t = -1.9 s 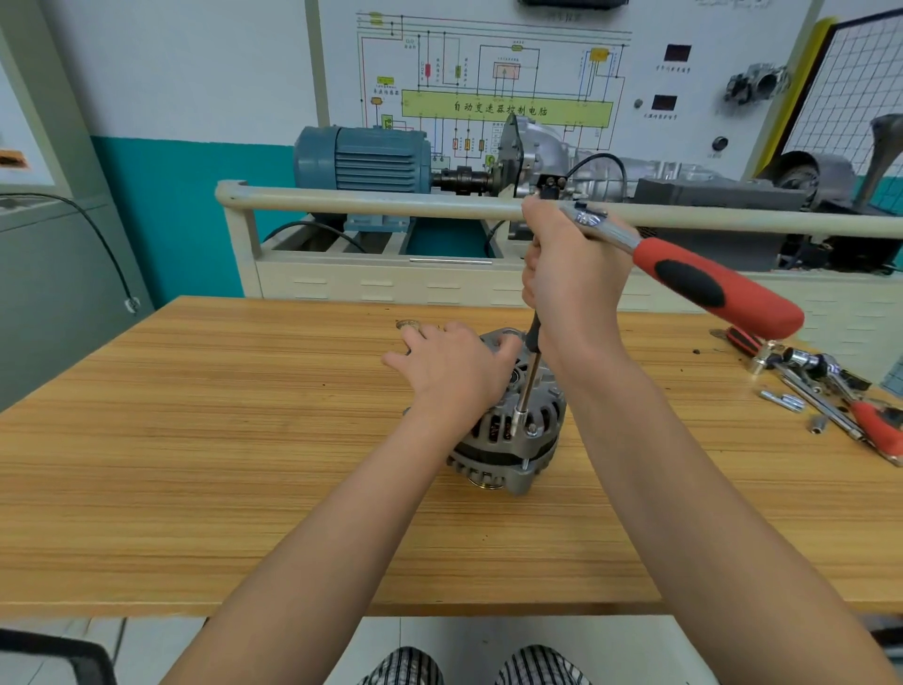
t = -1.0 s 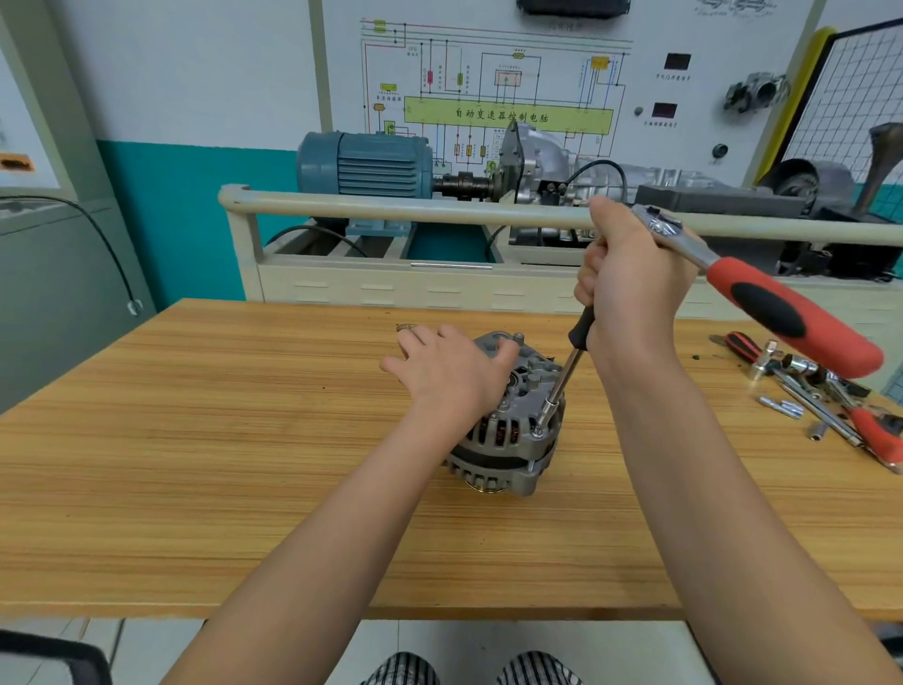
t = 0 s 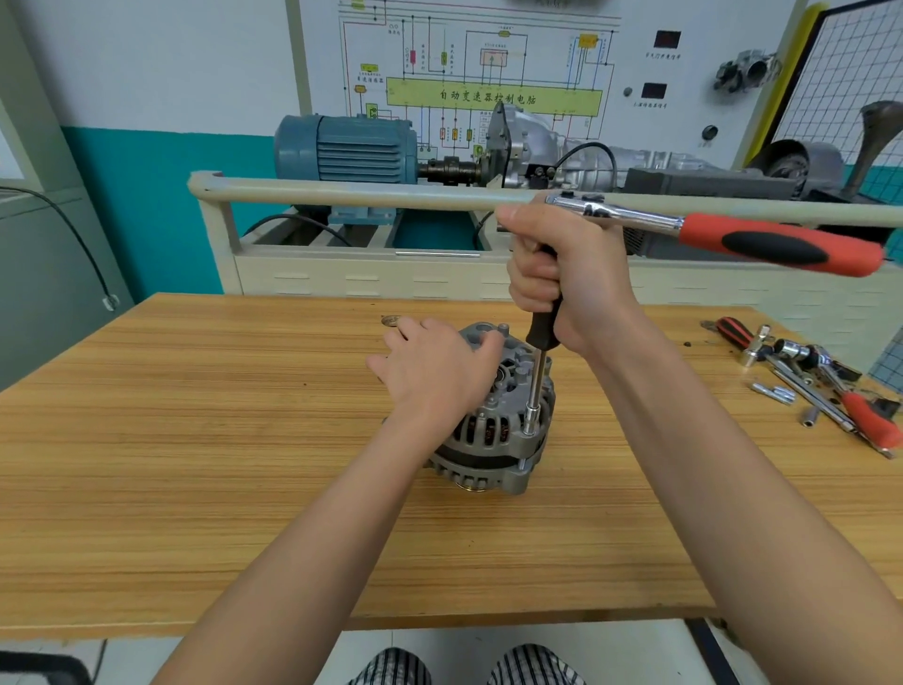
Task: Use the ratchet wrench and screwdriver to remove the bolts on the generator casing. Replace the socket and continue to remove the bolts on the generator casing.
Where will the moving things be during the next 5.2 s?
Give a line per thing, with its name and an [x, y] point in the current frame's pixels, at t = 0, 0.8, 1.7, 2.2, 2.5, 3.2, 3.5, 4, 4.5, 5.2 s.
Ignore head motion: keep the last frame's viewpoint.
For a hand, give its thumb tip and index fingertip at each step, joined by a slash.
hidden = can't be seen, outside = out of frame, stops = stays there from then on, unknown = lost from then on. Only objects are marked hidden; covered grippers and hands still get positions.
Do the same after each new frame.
red-handled ratchet wrench with black screwdriver extension: [571, 226] [669, 166] [589, 228] [518, 197] [447, 156] [585, 227] [703, 256] [720, 307] [728, 322] [733, 324]
small chrome socket: [531, 419] [538, 377] [514, 410] [502, 426] [515, 363] [659, 378] [699, 382] [748, 387] [740, 393] [740, 393]
left hand: [490, 329]/[424, 334] [505, 329]/[480, 345] [585, 303]/[557, 322] [546, 265]/[514, 293] [510, 207]/[478, 249] [647, 251]/[658, 270] [743, 287]/[756, 316] [742, 331]/[737, 348] [745, 346]/[740, 360] [749, 350]/[746, 360]
right hand: [498, 217]/[548, 254] [604, 124]/[646, 170] [545, 199]/[532, 208] [579, 177]/[562, 168] [527, 265]/[502, 289] [694, 314]/[685, 347] [777, 351]/[748, 375] [843, 409]/[833, 399] [789, 387]/[784, 382] [793, 393]/[789, 389]

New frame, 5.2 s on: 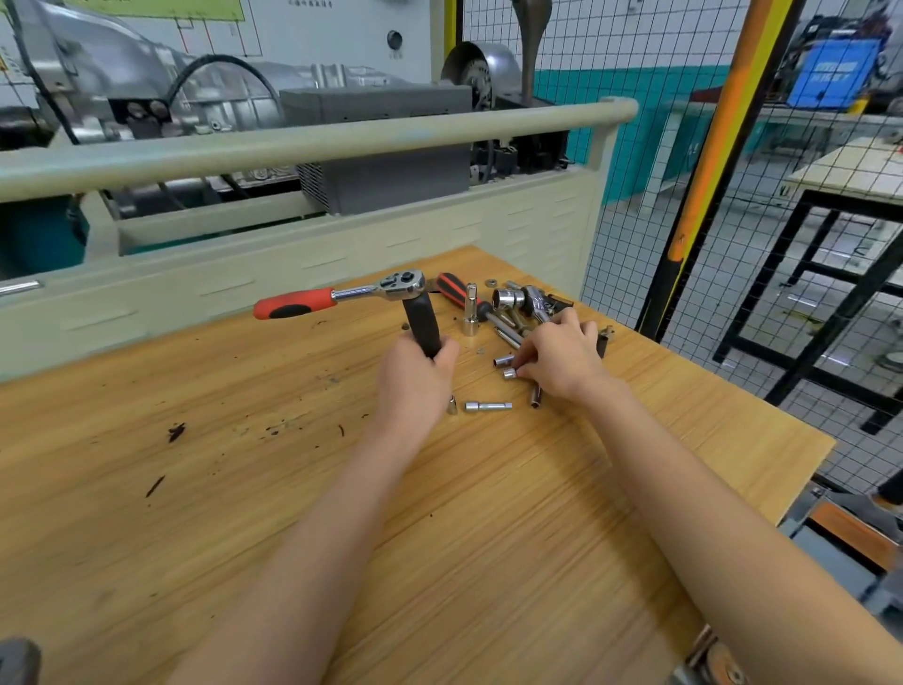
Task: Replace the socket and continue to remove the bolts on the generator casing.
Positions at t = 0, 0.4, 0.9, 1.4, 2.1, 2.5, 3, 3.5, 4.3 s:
red-handled ratchet wrench with black screwdriver extension: [418, 311] [405, 313] [417, 317] [423, 316] [430, 318] [432, 319] [427, 316] [428, 316] [144, 130]
small chrome socket: [451, 405] [452, 404] [452, 406] [454, 409] hidden hidden hidden hidden [248, 447]
small chrome socket: [511, 373] [510, 376] [515, 380] hidden hidden hidden hidden [525, 336] [308, 399]
short chrome extension bar: [488, 407] [488, 407] [512, 453] [500, 397] [503, 384] stops
left hand: [449, 338]/[445, 359] [440, 338]/[436, 359] [447, 339]/[443, 362] [453, 339]/[448, 363] [455, 341]/[453, 362] [457, 341]/[456, 363] [454, 341]/[451, 361] [454, 339]/[450, 358] [225, 235]/[235, 292]
right hand: [515, 363]/[512, 356] [515, 369]/[506, 354] [507, 467]/[505, 447] [498, 393]/[494, 386] [510, 362]/[525, 361] [493, 356]/[493, 348] [508, 358]/[508, 353] [512, 327]/[513, 331] [312, 351]/[281, 360]

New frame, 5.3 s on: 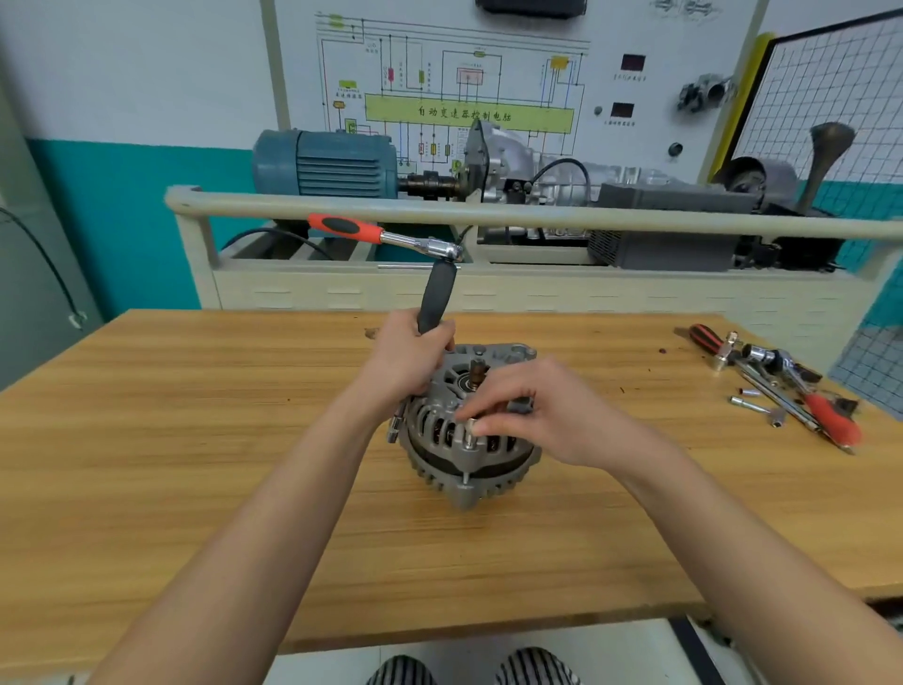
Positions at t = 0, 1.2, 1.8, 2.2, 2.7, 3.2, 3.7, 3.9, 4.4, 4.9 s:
red-handled ratchet wrench with black screwdriver extension: [440, 282] [426, 280] [462, 188] [349, 187] [331, 186] [398, 177] [725, 272] [741, 304] [714, 308] [609, 192]
small chrome socket: [394, 432] [399, 436] [453, 389] [499, 384] [545, 380] [582, 377] [727, 406] [733, 406] [749, 405] [763, 404]
left hand: [450, 321]/[449, 343] [439, 327]/[440, 342] [501, 235]/[463, 266] [417, 175]/[396, 229] [377, 168]/[371, 204] [471, 209]/[444, 244] [736, 310]/[738, 316] [750, 329]/[750, 333] [725, 332]/[725, 338] [632, 239]/[613, 254]
right hand: [467, 425]/[450, 410] [461, 423]/[447, 407] [493, 226]/[468, 270] [460, 283]/[482, 340] [520, 301]/[524, 377] [561, 369]/[547, 364] [715, 407]/[714, 410] [769, 403]/[775, 404] [768, 397]/[767, 401] [604, 310]/[585, 311]

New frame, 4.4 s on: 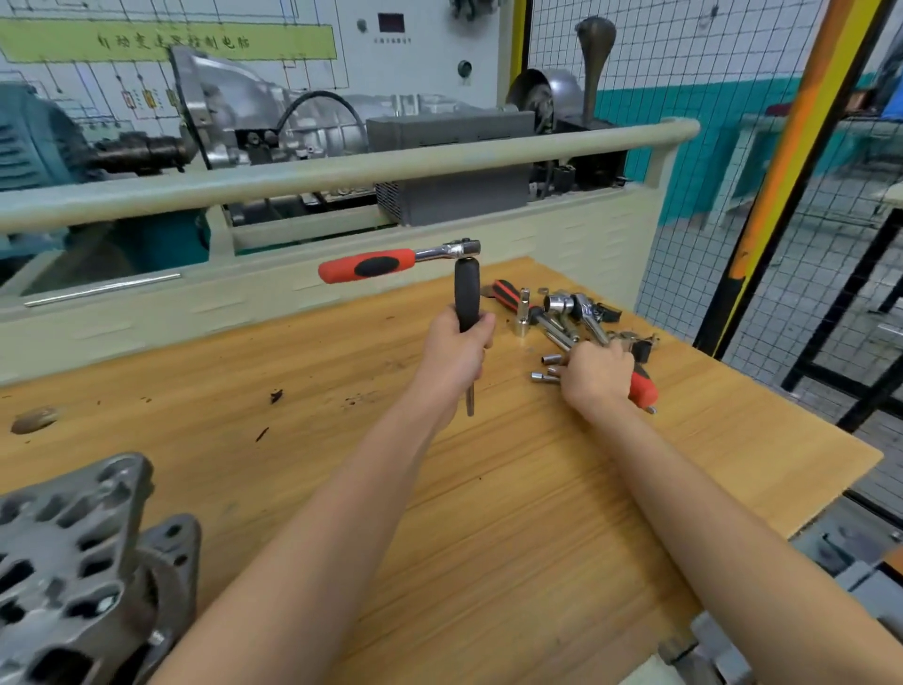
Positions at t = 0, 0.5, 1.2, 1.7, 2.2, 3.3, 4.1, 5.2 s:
red-handled ratchet wrench with black screwdriver extension: [467, 285] outside hidden hidden hidden hidden outside hidden
gray metal generator: [78, 579] [78, 579] [78, 579] [78, 579] [78, 579] [78, 579] [74, 636] outside
small chrome socket: [529, 401] [549, 387] stops
left hand: [487, 315]/[489, 322] [40, 275]/outside unknown
right hand: [568, 362]/[570, 364] [105, 432]/[4, 475] unknown

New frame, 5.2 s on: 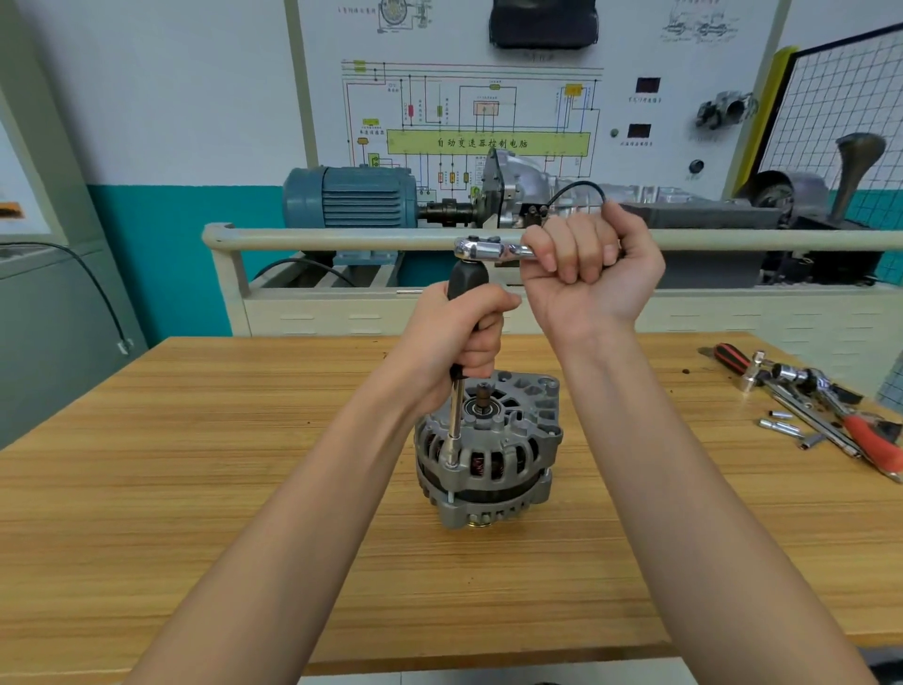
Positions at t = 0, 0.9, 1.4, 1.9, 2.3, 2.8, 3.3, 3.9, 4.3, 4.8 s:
red-handled ratchet wrench with black screwdriver extension: [468, 275] [467, 280] [506, 280] [513, 301] [518, 295] [514, 293] [505, 292] [501, 295] [513, 297] [491, 285]
small chrome socket: [451, 452] [486, 457] [492, 458] [494, 456] [493, 455] [499, 455] [499, 455] [500, 456] [497, 459] [469, 449]
left hand: [511, 303]/[470, 318] [511, 313]/[483, 320] [545, 311]/[520, 316] [478, 375]/[479, 345] [483, 374]/[477, 393] [483, 374]/[472, 398] [483, 377]/[473, 397] [482, 378]/[473, 396] [487, 372]/[473, 397] [487, 366]/[483, 380]
right hand: [594, 207]/[611, 262] [592, 193]/[628, 271] [604, 230]/[612, 266] [537, 197]/[538, 272] [540, 205]/[541, 272] [523, 204]/[543, 269] [502, 212]/[532, 267] [493, 225]/[519, 269] [513, 193]/[536, 253] [502, 208]/[503, 268]

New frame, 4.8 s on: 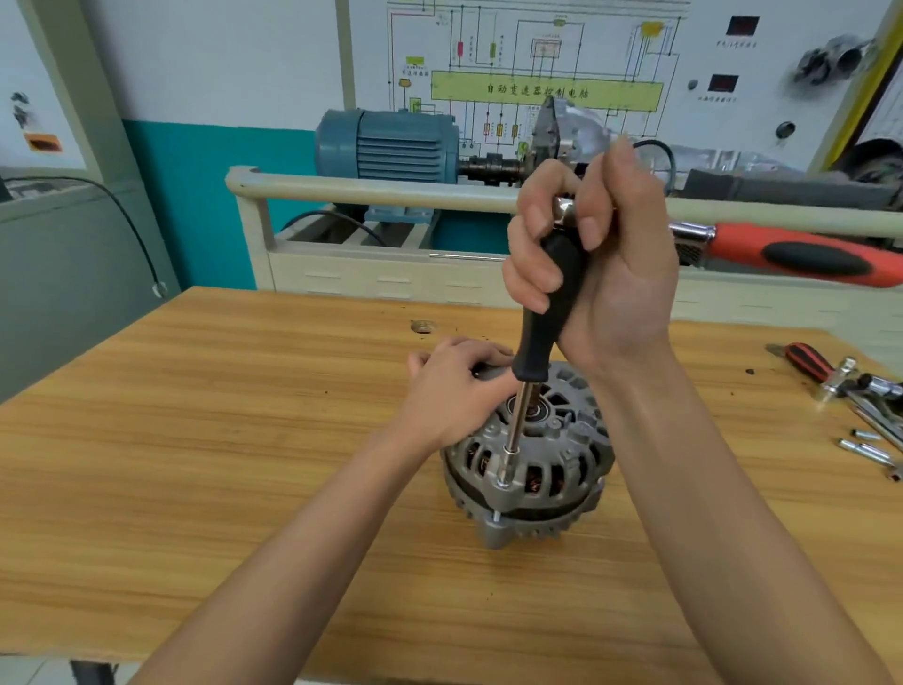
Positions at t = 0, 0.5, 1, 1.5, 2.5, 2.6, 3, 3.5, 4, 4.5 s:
red-handled ratchet wrench with black screwdriver extension: [560, 264] [563, 264] [554, 261] [577, 254] [605, 269] [621, 271] [634, 275] [620, 268] stops
gray metal generator: [528, 455] [528, 456] [536, 472] [545, 477] [526, 472] [526, 472] [527, 458] stops
small chrome socket: [506, 468] [535, 481] [535, 484] [541, 499] [568, 484] stops
left hand: [532, 359]/[524, 371] [498, 347]/[510, 375] [616, 282]/[577, 316] [639, 276]/[588, 291] [618, 394]/[630, 319] [575, 426]/[607, 360] [541, 366]/[514, 372] [542, 384]/[527, 405] [543, 382]/[523, 419] [541, 383]/[524, 409]
right hand: [587, 155]/[586, 243] [579, 161]/[508, 215] [696, 142]/[643, 133] [762, 201]/[809, 314] [603, 158]/[570, 191] [629, 165]/[588, 207] [642, 179]/[598, 288] [624, 180]/[597, 287] [615, 182]/[604, 291] [601, 189]/[597, 297]

